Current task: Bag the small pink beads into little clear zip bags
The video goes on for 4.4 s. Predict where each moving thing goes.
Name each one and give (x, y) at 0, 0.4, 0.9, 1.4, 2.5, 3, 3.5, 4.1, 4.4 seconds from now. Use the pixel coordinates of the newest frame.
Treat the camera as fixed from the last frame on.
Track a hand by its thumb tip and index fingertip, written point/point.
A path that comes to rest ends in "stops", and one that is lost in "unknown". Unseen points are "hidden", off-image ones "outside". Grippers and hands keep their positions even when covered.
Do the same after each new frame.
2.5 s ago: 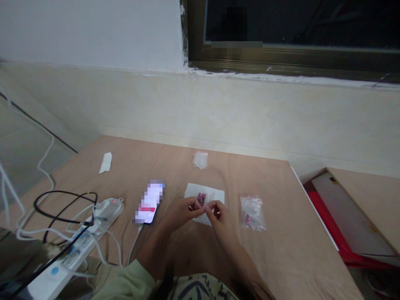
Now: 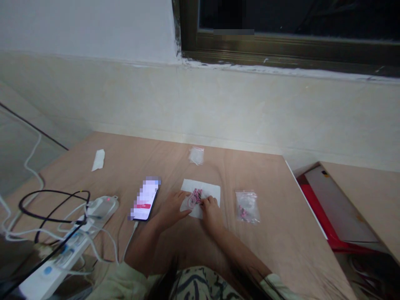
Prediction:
small clear zip bag: (190, 203) (189, 205) (190, 201) (189, 201) (191, 198) (188, 200) (190, 197) (189, 199) (192, 194)
left hand: (190, 210)/(192, 196) (190, 211)/(192, 197) (189, 208)/(190, 194) (189, 209)/(190, 194) (191, 205)/(191, 191) (189, 207)/(189, 193) (189, 204)/(189, 191) (192, 205)/(192, 193) (196, 201)/(194, 187)
right hand: (205, 206)/(199, 204) (197, 202)/(196, 201) (206, 202)/(202, 200) (203, 202)/(202, 201) (200, 200)/(199, 198) (201, 202)/(199, 204) (199, 201)/(198, 201) (198, 197)/(196, 197) (197, 197)/(195, 199)

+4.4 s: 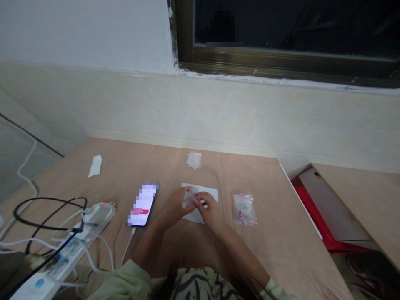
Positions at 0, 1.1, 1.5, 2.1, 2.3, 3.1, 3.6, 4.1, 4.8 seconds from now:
left hand: (193, 204)/(191, 190) (172, 201)/(175, 193) (175, 197)/(179, 196) (182, 198)/(184, 196) (184, 203)/(186, 200) (191, 208)/(193, 200) (189, 210)/(189, 200) (188, 207)/(188, 196) (183, 199)/(189, 198)
right hand: (195, 200)/(193, 202) (188, 212)/(184, 212) (193, 211)/(189, 210) (210, 190)/(209, 190) (205, 194)/(204, 194) (204, 190)/(201, 190) (210, 195)/(210, 194) (199, 212)/(197, 213) (206, 208)/(203, 209)

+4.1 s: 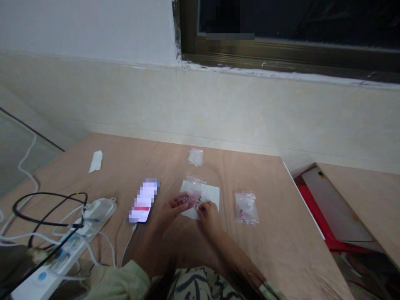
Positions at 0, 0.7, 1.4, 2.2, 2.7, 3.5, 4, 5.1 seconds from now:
small clear zip bag: (193, 190) (196, 191) (201, 205) (200, 209) (203, 208) (204, 214) (203, 213) (246, 205)
left hand: (190, 205)/(189, 194) (184, 198)/(190, 196) (191, 212)/(194, 205) (191, 203)/(191, 206) (196, 204)/(197, 206) (202, 210)/(203, 212) (196, 209)/(196, 210) (189, 202)/(191, 204)
right hand: (200, 210)/(198, 210) (208, 206)/(205, 207) (211, 196)/(209, 201) (210, 205)/(211, 209) (211, 204)/(212, 207) (206, 210)/(207, 212) (210, 209)/(211, 213) (250, 205)/(252, 205)

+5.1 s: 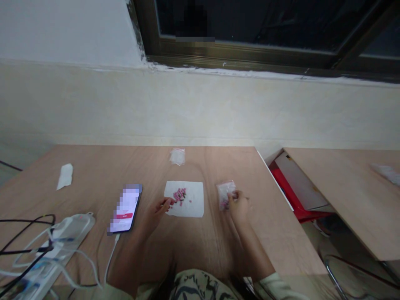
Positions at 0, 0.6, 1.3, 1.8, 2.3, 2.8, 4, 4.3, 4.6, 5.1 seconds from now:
small clear zip bag: (177, 156) (177, 156) (181, 169) (179, 202) (176, 201) (178, 201) (174, 201) (174, 198) (170, 203) (170, 203)
left hand: (171, 200)/(174, 203) (166, 199)/(169, 202) (163, 188)/(166, 184) (170, 204)/(173, 201) (174, 201)/(173, 204) (170, 210)/(169, 211) (171, 209)/(172, 195) (172, 205)/(173, 193) (168, 211)/(168, 198) (169, 209)/(170, 196)
right hand: (230, 194)/(232, 193) (188, 172)/(188, 164) (189, 170)/(186, 172) (192, 199)/(191, 201) (181, 201)/(182, 199) (188, 204)/(189, 211) (190, 196)/(189, 198) (179, 194)/(179, 195) (182, 206)/(182, 205) (178, 200)/(177, 199)

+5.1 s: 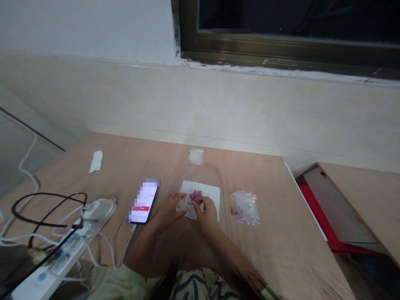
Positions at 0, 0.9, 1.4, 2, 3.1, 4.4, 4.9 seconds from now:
small clear zip bag: (187, 204) (185, 202) (184, 205) (181, 201) (185, 200) (193, 194) (192, 188)
left hand: (184, 210)/(187, 197) (182, 209)/(184, 195) (182, 213)/(184, 199) (180, 207)/(181, 194) (183, 208)/(184, 194) (178, 199)/(181, 195) (178, 192)/(183, 189)
right hand: (195, 202)/(194, 202) (198, 205)/(194, 203) (204, 205)/(199, 202) (190, 207)/(188, 204) (199, 200)/(195, 200) (211, 194)/(209, 194) (206, 199)/(205, 197)

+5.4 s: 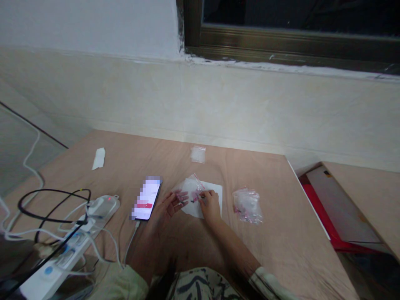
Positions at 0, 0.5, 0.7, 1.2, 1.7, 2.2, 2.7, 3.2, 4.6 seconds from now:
small clear zip bag: (190, 188) (193, 189) (198, 194) (200, 195) (204, 198) (204, 196) (203, 206) (204, 202) (243, 202)
left hand: (177, 194)/(180, 192) (179, 193)/(182, 190) (182, 199)/(184, 194) (189, 204)/(191, 196) (199, 191)/(200, 194) (198, 187)/(196, 191) (198, 193)/(197, 198) (201, 191)/(201, 197) (190, 191)/(192, 194)
right hand: (202, 199)/(199, 195) (204, 193)/(203, 195) (211, 186)/(211, 188) (211, 191)/(206, 190) (213, 192)/(214, 188) (214, 188)/(214, 192) (209, 194)/(210, 199) (207, 192)/(207, 195) (249, 202)/(247, 201)

